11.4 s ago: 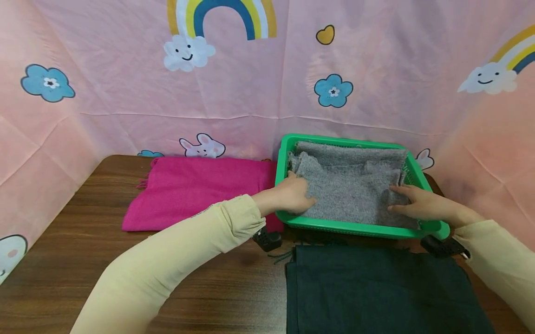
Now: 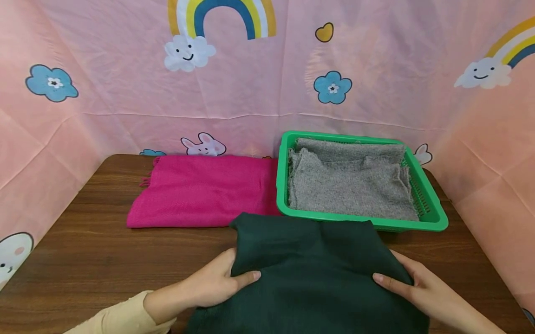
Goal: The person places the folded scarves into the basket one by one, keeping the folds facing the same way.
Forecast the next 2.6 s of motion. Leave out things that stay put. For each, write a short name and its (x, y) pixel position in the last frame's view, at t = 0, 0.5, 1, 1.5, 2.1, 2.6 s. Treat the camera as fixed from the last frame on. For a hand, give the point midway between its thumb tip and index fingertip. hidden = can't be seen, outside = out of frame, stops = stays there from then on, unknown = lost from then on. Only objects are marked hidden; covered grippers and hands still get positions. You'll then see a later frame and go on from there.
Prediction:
dark green scarf: (313, 277) (319, 265) (324, 257) (330, 247) (338, 226) (344, 208)
left hand: (257, 268) (261, 254) (267, 243) (269, 232) (275, 213) (281, 194)
right hand: (364, 260) (376, 247) (379, 238) (386, 228) (395, 208) (400, 194)

